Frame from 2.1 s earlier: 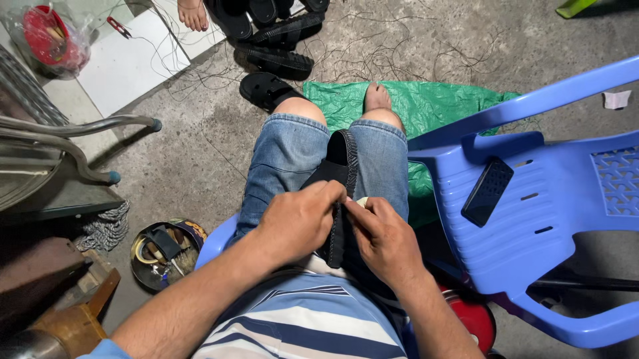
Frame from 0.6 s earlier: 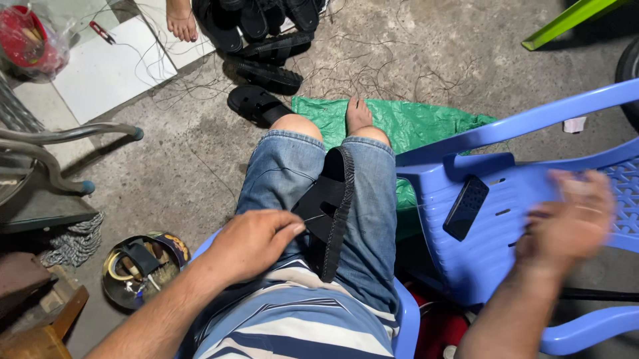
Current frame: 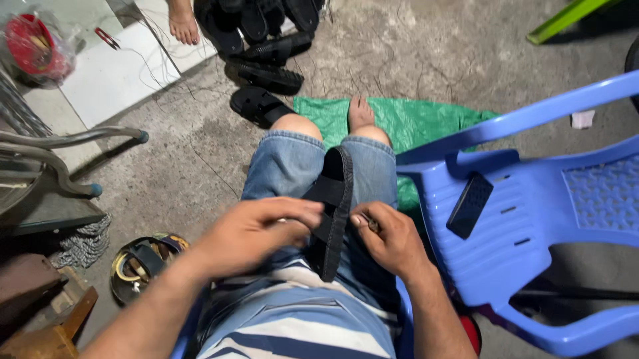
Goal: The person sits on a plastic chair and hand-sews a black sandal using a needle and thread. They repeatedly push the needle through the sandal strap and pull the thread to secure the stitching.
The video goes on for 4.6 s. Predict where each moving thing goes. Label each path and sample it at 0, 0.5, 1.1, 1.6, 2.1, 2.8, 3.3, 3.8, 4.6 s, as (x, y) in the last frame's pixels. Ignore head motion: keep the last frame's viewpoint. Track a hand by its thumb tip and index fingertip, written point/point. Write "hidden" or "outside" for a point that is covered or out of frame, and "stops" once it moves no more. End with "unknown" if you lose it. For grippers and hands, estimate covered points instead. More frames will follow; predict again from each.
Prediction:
sewing awl with brass collar: (372, 223) (372, 225) (365, 213) (344, 210) stops
left hand: (302, 231)/(316, 228) (317, 218)/(330, 209) (80, 174)/(68, 180) (329, 226)/(328, 209) (336, 223)/(340, 216) (335, 228)/(342, 225) (325, 234)/(325, 224) (327, 229)/(316, 228) (324, 214)/(325, 193)
right hand: (354, 217)/(353, 215) (348, 217)/(358, 224) (376, 233)/(362, 207) (358, 226)/(346, 215) (361, 225)/(347, 213) (353, 224)/(344, 212) (351, 225)/(344, 211) (353, 226)/(346, 215) (349, 222)/(346, 207)

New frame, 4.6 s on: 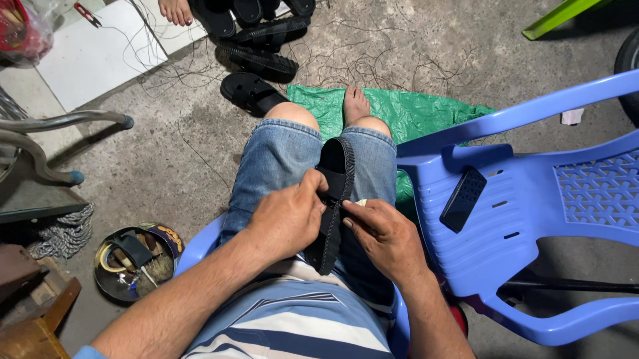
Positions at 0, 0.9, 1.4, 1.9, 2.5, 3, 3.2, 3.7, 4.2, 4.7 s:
sewing awl with brass collar: (345, 203) (387, 228) (368, 221) (543, 192) (373, 213) (374, 220) (370, 209) (346, 203) stops
left hand: (321, 208)/(323, 187) (315, 197)/(321, 198) (309, 235)/(312, 206) (296, 216)/(295, 213) (317, 227)/(310, 196) (324, 220)/(329, 198) (311, 214)/(315, 215) (301, 199)/(300, 187) (337, 212)/(342, 204) (313, 215)/(311, 214)
right hand: (347, 217)/(344, 202) (363, 236)/(368, 195) (347, 220)/(339, 215) (537, 165)/(556, 159) (354, 208)/(348, 202) (351, 222)/(355, 220) (356, 215)/(353, 197) (362, 224)/(349, 205) (362, 218)/(347, 204) (355, 215)/(346, 208)

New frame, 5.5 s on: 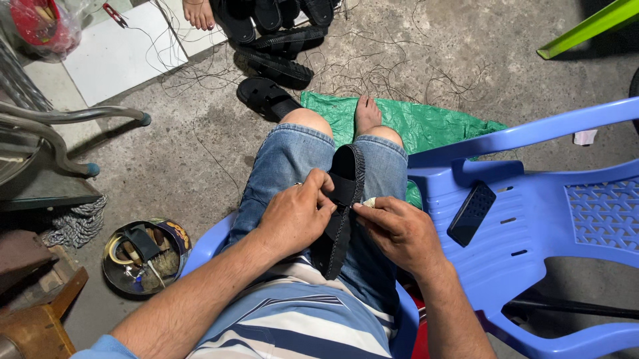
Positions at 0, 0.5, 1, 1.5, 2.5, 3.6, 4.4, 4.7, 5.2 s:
sewing awl with brass collar: (354, 206) (356, 209) (354, 207) (391, 209) hidden (385, 221) (430, 203) (367, 213) (367, 211)
black sewing thread: hidden hidden hidden (372, 208) hidden hidden (329, 208) hidden hidden
left hand: (330, 210)/(328, 188) (334, 222)/(344, 198) (330, 212)/(326, 190) (344, 201)/(360, 192) (321, 204)/(321, 196) (337, 220)/(329, 201) (227, 178)/(220, 166) (330, 206)/(328, 188) (341, 213)/(342, 171)
right hand: (363, 219)/(355, 210) (362, 223)/(355, 212) (360, 218)/(354, 208) (410, 244)/(390, 209) (397, 201)/(409, 193) (362, 212)/(359, 212) (436, 226)/(431, 199) (374, 225)/(369, 202) (371, 223)/(366, 199)

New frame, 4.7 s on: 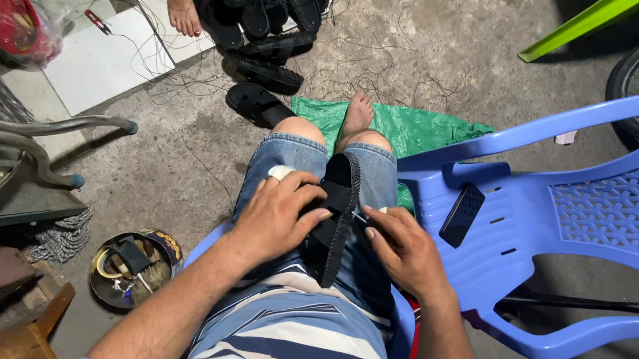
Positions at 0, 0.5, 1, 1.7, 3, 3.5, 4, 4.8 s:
black sandal: (334, 216) (339, 214) (337, 217) (337, 217) (339, 213) (343, 218) (348, 220) (342, 218)
sewing awl with brass collar: (363, 220) (363, 219) (373, 210) (354, 213) stops
left hand: (327, 215)/(324, 197) (337, 222)/(337, 179) (325, 226)/(334, 226) (332, 227)/(338, 176) (341, 233)/(339, 213) (343, 236)/(338, 235) (347, 221)/(353, 215) (339, 220)/(338, 206)
right hand: (370, 233)/(365, 210) (367, 230)/(362, 207) (376, 223)/(366, 210) (375, 234)/(356, 212) (368, 221)/(358, 213) stops

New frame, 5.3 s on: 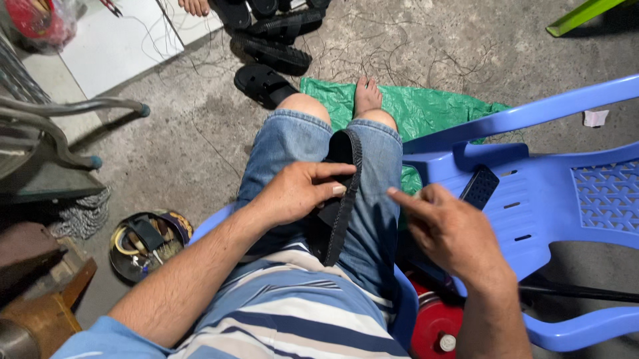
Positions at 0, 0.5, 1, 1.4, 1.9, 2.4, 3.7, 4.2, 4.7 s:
sewing awl with brass collar: (391, 193) (387, 204) (389, 204) (387, 204) (353, 189) (353, 189) (354, 188) (351, 187) (373, 195)
black sewing thread: (371, 194) (349, 195) (326, 196) (330, 197) hidden hidden hidden hidden hidden
left hand: (339, 190)/(350, 169) (338, 209)/(340, 180) (309, 206)/(313, 200) (202, 261)/(210, 262) (336, 208)/(333, 194) (338, 199)/(339, 196) (327, 192)/(336, 181) (327, 196)/(322, 178) (337, 195)/(336, 182)
right hand: (413, 228)/(392, 196) (365, 201)/(366, 191) (367, 201)/(368, 192) (368, 203)/(363, 193) (372, 207)/(356, 194) (372, 205)/(355, 193) (363, 198)/(359, 193) (359, 198)/(356, 190) (397, 217)/(374, 197)

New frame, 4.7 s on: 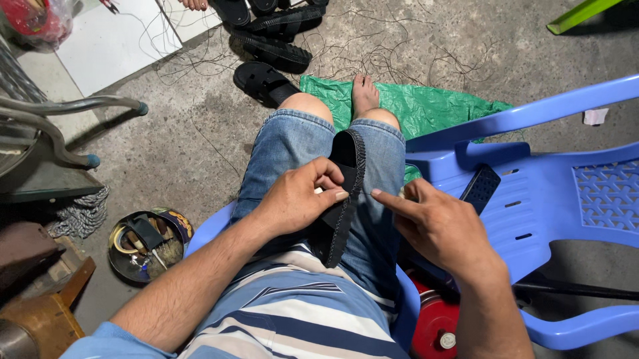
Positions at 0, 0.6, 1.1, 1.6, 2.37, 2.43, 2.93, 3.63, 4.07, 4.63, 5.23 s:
sewing awl with brass collar: (376, 195) (380, 198) (428, 197) (394, 196) (394, 211) (396, 206) (391, 204) (557, 164) (380, 195) (381, 202) (392, 195)
black sewing thread: hidden (360, 193) (376, 192) (361, 194) (362, 206) (362, 201) (323, 194) (317, 195) hidden hidden (325, 196)
left hand: (341, 196)/(339, 183) (344, 199)/(342, 181) (343, 195)/(339, 182) (344, 195)/(339, 184) (341, 191)/(339, 183) (338, 190)/(337, 182) (311, 210)/(311, 188) (300, 202)/(302, 203) (287, 246)/(301, 255) (324, 203)/(330, 193) (237, 181)/(233, 167)
right hand: (401, 218)/(377, 198) (361, 199)/(361, 194) (404, 186)/(403, 185) (372, 195)/(373, 195) (371, 207)/(377, 223) (372, 205)/(378, 222) (361, 205)/(359, 206) (545, 146)/(559, 128) (361, 189)/(363, 187) (354, 194)/(353, 194) (407, 221)/(393, 195)

